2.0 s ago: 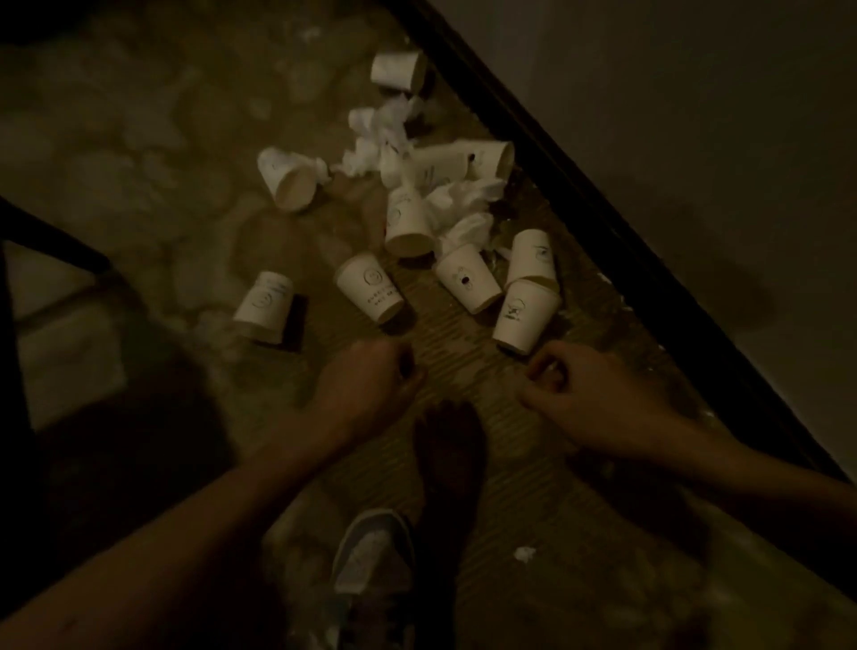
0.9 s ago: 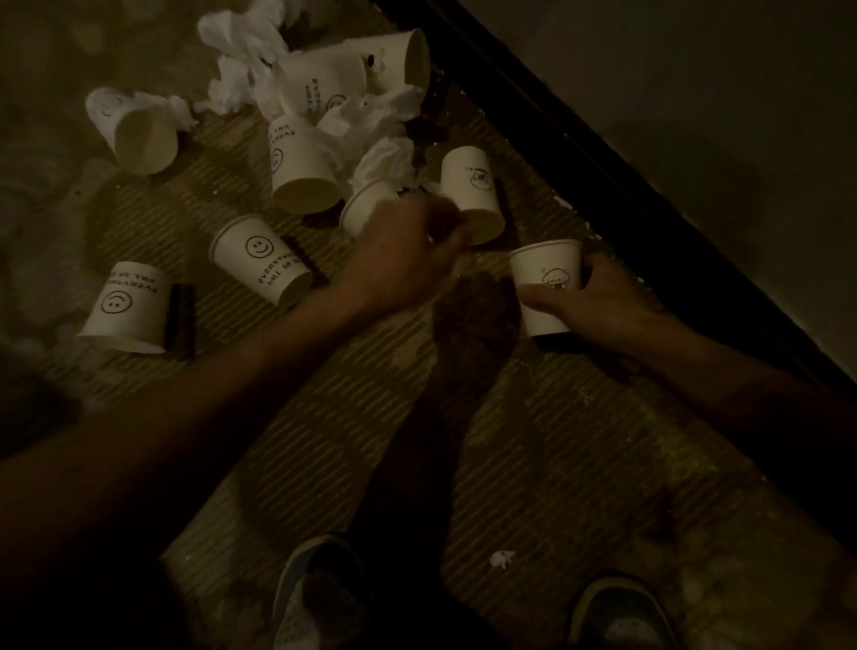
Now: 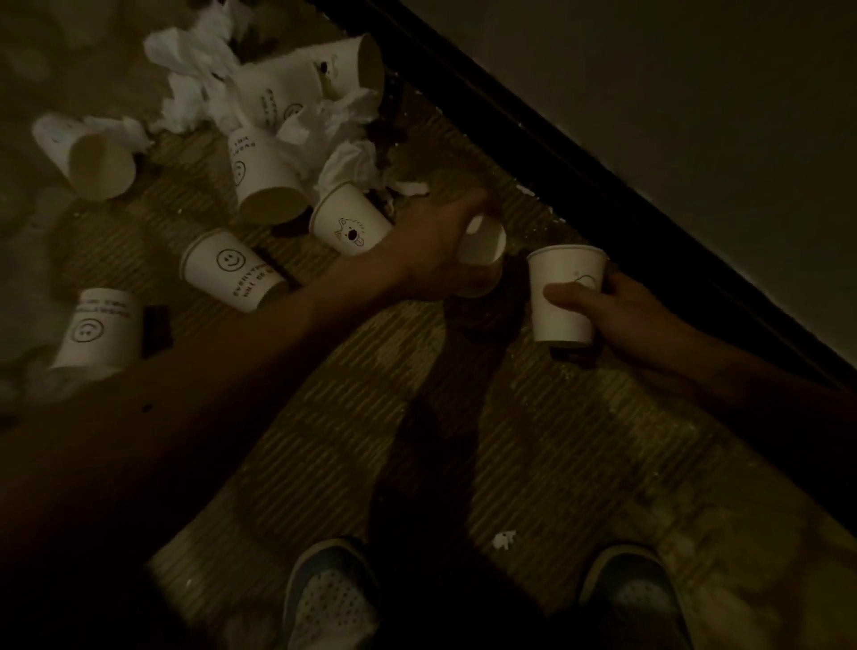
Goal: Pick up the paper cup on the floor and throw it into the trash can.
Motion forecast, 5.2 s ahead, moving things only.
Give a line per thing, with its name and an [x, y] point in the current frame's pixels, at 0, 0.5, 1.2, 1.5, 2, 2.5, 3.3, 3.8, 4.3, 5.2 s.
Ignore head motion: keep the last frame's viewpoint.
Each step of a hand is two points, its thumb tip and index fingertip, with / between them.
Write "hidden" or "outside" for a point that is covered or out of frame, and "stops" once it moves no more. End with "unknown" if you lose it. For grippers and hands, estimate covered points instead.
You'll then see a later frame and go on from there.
white paper cup with round cartoon print: [564, 293] [517, 304] [454, 310] [452, 296] [482, 267] [502, 248] hidden hidden hidden hidden
white paper cup with small cartoon print: [478, 252] [435, 333] [405, 343] [409, 336] [432, 307] [447, 292] hidden hidden hidden hidden
white paper cup with koala print: [351, 224] [351, 224] [351, 224] [351, 224] [364, 231] [363, 282] hidden hidden hidden hidden
left hand: [497, 269]/[492, 212] [433, 346]/[390, 320] [417, 367]/[388, 295] [393, 313]/[390, 288] [350, 206]/[324, 214] [370, 243]/[349, 237] unknown
right hand: [543, 290]/[559, 271] [515, 298]/[503, 295] [451, 309]/[422, 306] [443, 297]/[421, 297] [474, 268]/[454, 265] [495, 248]/[469, 250] unknown

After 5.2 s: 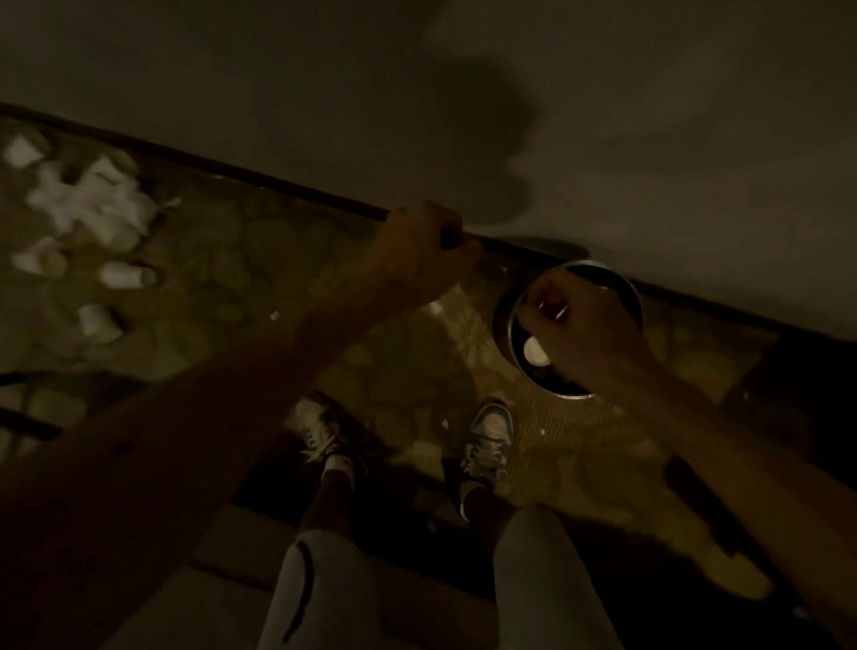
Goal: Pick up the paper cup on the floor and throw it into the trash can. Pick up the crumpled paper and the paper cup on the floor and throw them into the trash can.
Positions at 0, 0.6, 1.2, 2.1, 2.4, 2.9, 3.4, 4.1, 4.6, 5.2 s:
wad of crumpled white paper: [133, 209] [133, 209] [133, 209] [133, 209] [131, 206] [113, 217] [104, 245] [127, 250] [149, 251] [130, 237]
white smiley paper cup: [117, 230] [117, 230] [117, 230] [117, 230] [109, 233] [95, 237] [84, 265] [57, 285] stops

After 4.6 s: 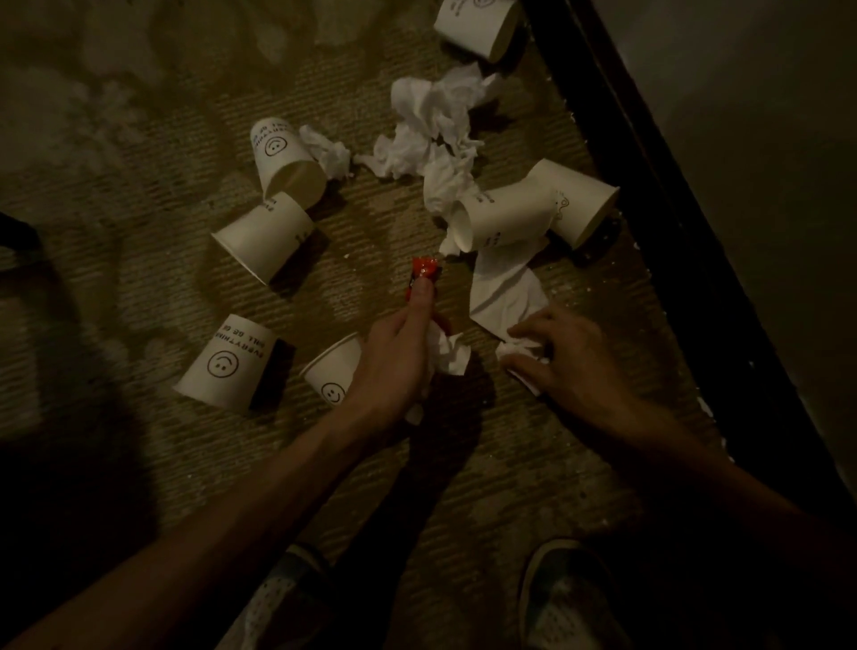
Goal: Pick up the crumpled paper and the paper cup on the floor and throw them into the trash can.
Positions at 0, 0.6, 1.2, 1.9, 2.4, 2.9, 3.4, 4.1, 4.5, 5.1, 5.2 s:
white smiley paper cup: [503, 216] [503, 216] [503, 216] [503, 216] [481, 257] [516, 265] [493, 255] hidden hidden hidden hidden
wad of crumpled white paper: [451, 354] [491, 354] [451, 354] [403, 312] [401, 299] [455, 289] [441, 251] hidden hidden hidden hidden
left hand: [418, 273]/[452, 336] [444, 275]/[481, 299] [436, 272]/[485, 315] [375, 227]/[408, 274] [399, 236]/[370, 263] [474, 247]/[458, 282] [411, 202]/[462, 221] unknown
right hand: [502, 357]/[508, 327] [504, 333]/[477, 320] [447, 323]/[428, 336] [419, 261]/[389, 293] [471, 242]/[470, 227] [480, 237]/[509, 261] [487, 208]/[473, 225] unknown

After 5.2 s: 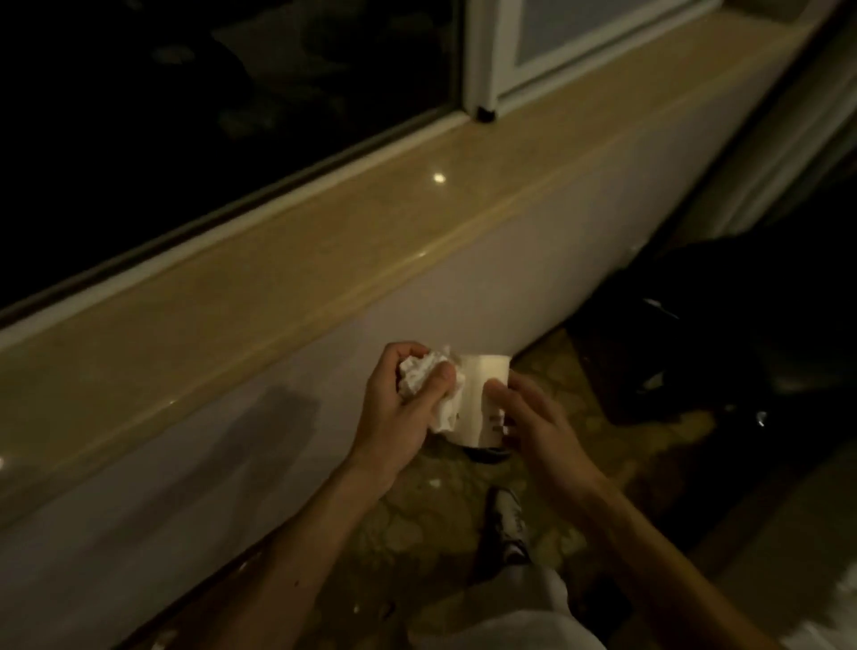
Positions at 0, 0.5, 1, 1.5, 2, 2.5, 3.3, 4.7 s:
white smiley paper cup: [479, 399] [519, 393] [504, 416] [509, 422] [509, 422] hidden hidden hidden
wad of crumpled white paper: [431, 386] [498, 394] [488, 416] [486, 426] [486, 426] hidden hidden hidden
left hand: [449, 370]/[438, 364] [507, 381]/[499, 381] [494, 410]/[483, 410] [489, 396]/[482, 404] [266, 573]/[227, 615] outside outside outside
right hand: [494, 385]/[479, 371] [524, 394]/[528, 392] [506, 424]/[509, 414] [508, 421]/[508, 417] [328, 585]/[320, 558] outside outside outside

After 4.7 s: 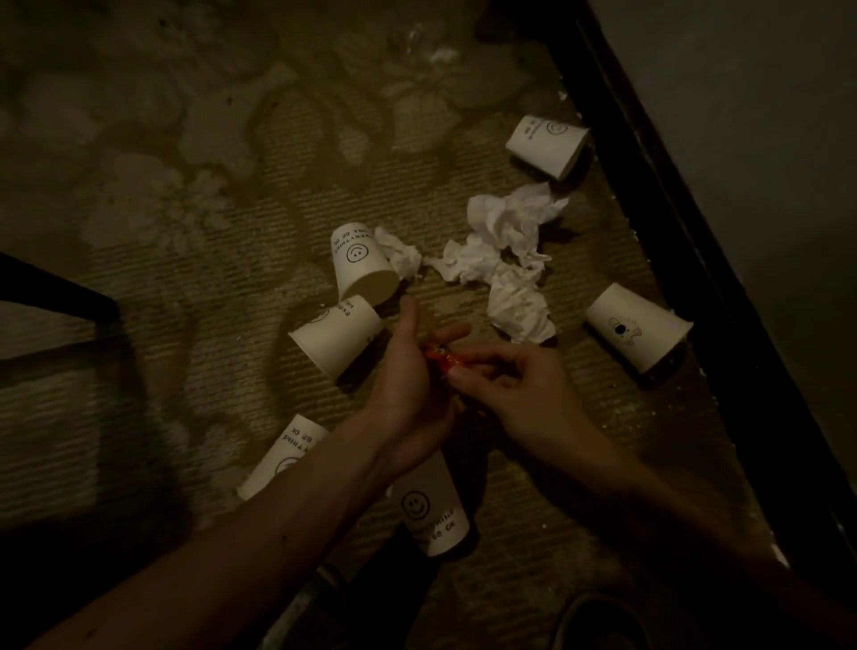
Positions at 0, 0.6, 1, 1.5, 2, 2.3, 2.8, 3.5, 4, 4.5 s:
bunch of crumpled white tissues: [503, 255] [503, 255] [496, 343] [465, 316] [460, 324] [444, 300] [420, 302] [466, 318] [448, 319] [431, 340]
left hand: [414, 295]/[481, 330] [406, 300]/[442, 333] [410, 280]/[452, 332] [418, 255]/[504, 288] [433, 261]/[476, 284] [432, 250]/[461, 289] [385, 237]/[428, 272] [434, 216]/[453, 261] [458, 248]/[469, 272] [442, 271]/[445, 305]
right hand: [450, 372]/[446, 356] [508, 319]/[516, 269] [485, 342]/[492, 328] [459, 326]/[475, 304] [447, 322]/[446, 331] [456, 295]/[473, 277] [459, 275]/[459, 245] [442, 285]/[434, 288] [458, 293]/[458, 291] [492, 355]/[496, 358]

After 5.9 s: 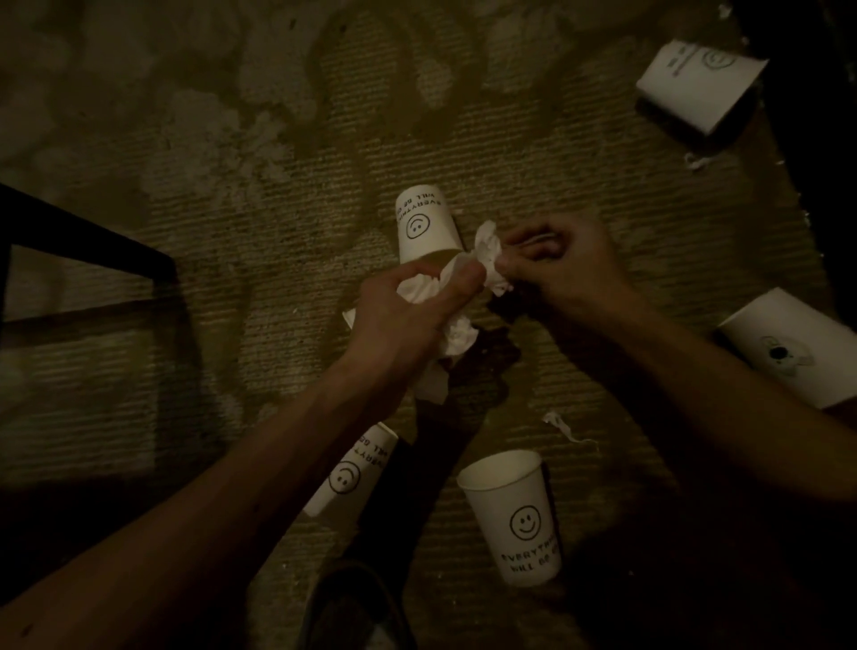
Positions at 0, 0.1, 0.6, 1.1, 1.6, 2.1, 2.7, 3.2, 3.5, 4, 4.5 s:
bunch of crumpled white tissues: [449, 308] [454, 314] [500, 388] [433, 540] [479, 429] hidden hidden hidden hidden hidden hidden
white smiley paper cup: [513, 517] [513, 517] [513, 517] [505, 517] [566, 406] hidden hidden hidden hidden hidden hidden
left hand: [475, 262]/[471, 282] [478, 264]/[473, 281] [566, 354]/[538, 331] [483, 531]/[443, 501] [568, 418]/[529, 400] unknown
right hand: [494, 262]/[502, 246] [506, 282]/[510, 264] [560, 367]/[543, 379] [505, 545]/[516, 460] [591, 402]/[574, 409] unknown

